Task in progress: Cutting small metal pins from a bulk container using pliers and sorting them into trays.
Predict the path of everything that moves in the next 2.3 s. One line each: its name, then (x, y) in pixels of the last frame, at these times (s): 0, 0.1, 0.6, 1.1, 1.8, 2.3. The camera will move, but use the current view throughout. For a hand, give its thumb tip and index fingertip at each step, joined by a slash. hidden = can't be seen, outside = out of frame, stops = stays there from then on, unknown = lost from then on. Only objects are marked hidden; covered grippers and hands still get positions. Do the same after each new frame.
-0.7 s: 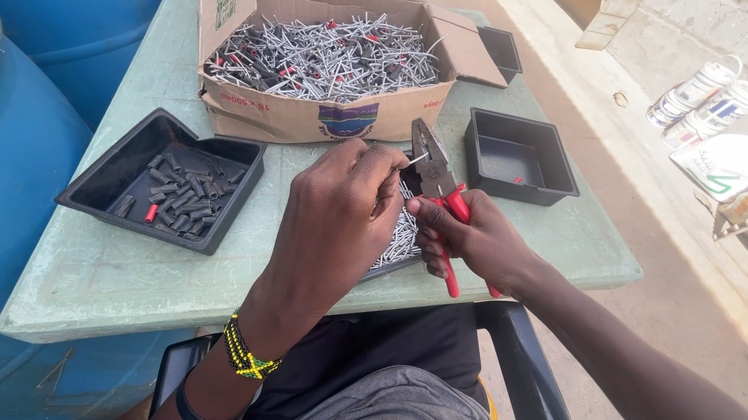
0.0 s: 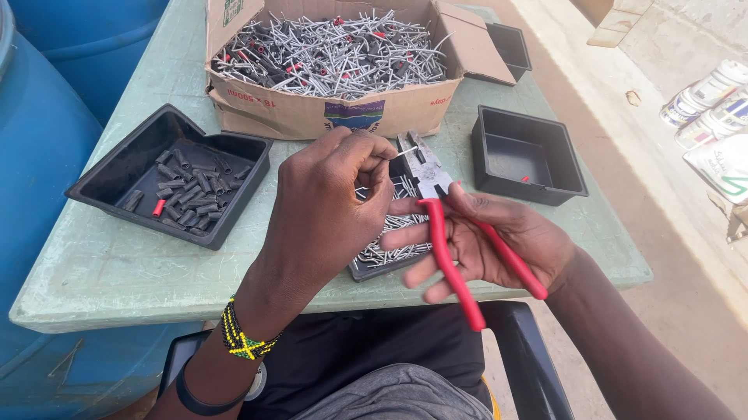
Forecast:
red-handled pliers: (442, 201) (445, 202) (457, 202) (464, 188) (462, 180) (474, 154)
left hand: (374, 171)/(389, 158) (376, 172)/(390, 162) (361, 156)/(379, 154) (360, 157)/(378, 156) (368, 178)/(373, 167) (353, 162)/(364, 157)
right hand: (452, 187)/(386, 213) (460, 193)/(397, 217) (444, 207)/(416, 211) (453, 207)/(457, 235) (451, 201)/(446, 165) (506, 180)/(469, 175)

